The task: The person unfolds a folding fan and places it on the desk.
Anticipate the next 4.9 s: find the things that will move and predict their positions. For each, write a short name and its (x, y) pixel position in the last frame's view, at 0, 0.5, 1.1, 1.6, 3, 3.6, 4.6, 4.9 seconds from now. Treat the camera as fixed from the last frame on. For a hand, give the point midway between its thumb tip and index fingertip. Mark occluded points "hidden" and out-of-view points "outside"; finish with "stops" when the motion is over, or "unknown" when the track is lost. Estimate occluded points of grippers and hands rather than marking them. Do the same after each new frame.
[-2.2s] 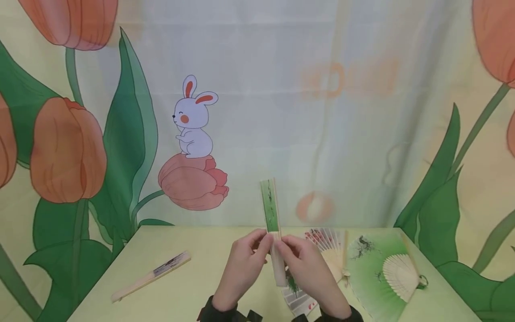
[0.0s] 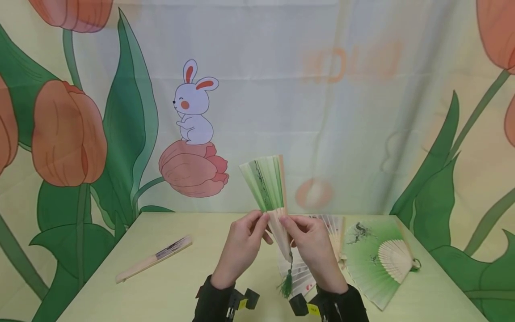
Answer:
green folding fan with tassel: (274, 206) (276, 202) (277, 200) (276, 198) (277, 195) (274, 191) (279, 183) (281, 178)
left hand: (271, 217) (267, 218) (265, 218) (262, 215) (256, 215) (250, 214) (245, 212) (244, 212)
right hand: (278, 215) (283, 212) (287, 213) (290, 212) (300, 210) (301, 209) (312, 204) (316, 203)

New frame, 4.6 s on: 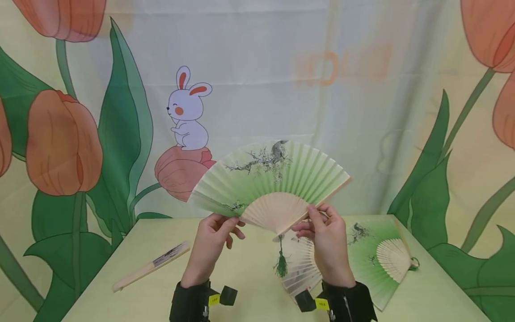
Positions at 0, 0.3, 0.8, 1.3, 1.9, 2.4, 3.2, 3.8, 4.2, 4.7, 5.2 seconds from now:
green folding fan with tassel: (273, 185) (275, 180) (279, 175) (275, 179) (241, 228) (231, 240) (234, 254) (238, 257) stops
left hand: (240, 215) (239, 215) (242, 216) (214, 209) (200, 272) (204, 296) (211, 313) unknown
right hand: (307, 205) (311, 204) (317, 204) (312, 206) (274, 222) (266, 232) (269, 242) (272, 238) (271, 230) (260, 232) (225, 253)

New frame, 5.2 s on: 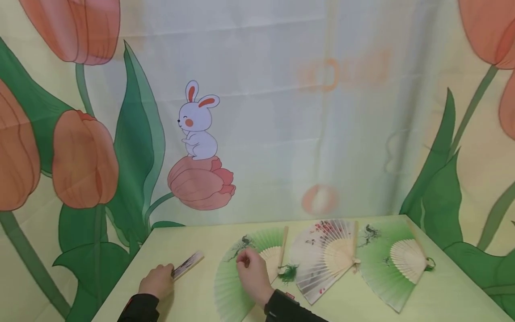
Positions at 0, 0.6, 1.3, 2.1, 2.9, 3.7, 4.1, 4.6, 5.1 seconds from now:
white folding fan with birds and blossoms: (171, 275) (187, 272) (236, 237) (305, 215) (301, 209) (296, 198) (295, 196) stops
left hand: (175, 274) (195, 267) (246, 235) (302, 218) (292, 223) (284, 218) stops
right hand: (238, 258) (216, 282) (232, 254) (295, 225) (298, 216) (304, 212) (306, 213) (307, 213) (311, 212)

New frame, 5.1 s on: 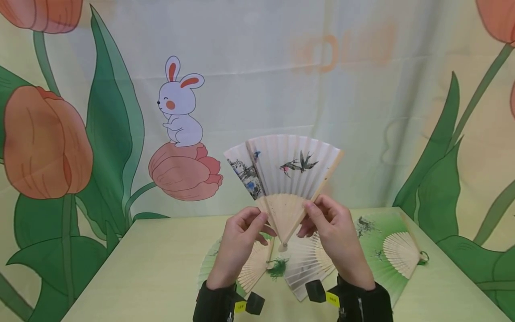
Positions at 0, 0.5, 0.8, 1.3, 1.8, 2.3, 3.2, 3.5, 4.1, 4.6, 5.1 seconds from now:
white folding fan with birds and blossoms: (284, 186) (284, 184) (283, 184) (281, 181) (281, 178) (281, 174) (281, 168) (284, 168) (296, 167) (307, 166) (309, 172)
left hand: (269, 212) (268, 213) (267, 212) (264, 212) (262, 211) (259, 209) (256, 208) (249, 207) (236, 205) (230, 202) (223, 202)
right hand: (302, 206) (303, 206) (305, 206) (304, 204) (308, 202) (312, 199) (321, 194) (325, 192) (339, 191) (351, 190) (353, 191)

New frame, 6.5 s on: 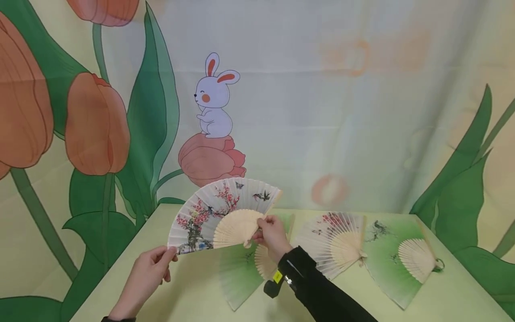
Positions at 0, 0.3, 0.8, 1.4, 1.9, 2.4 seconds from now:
white folding fan with birds and blossoms: (230, 213) (199, 221) (180, 243) (182, 251) stops
left hand: (180, 249) (156, 272) (145, 304) (145, 310) (180, 276) (258, 256)
right hand: (261, 218) (236, 217) (214, 229) (224, 228) (265, 236) unknown

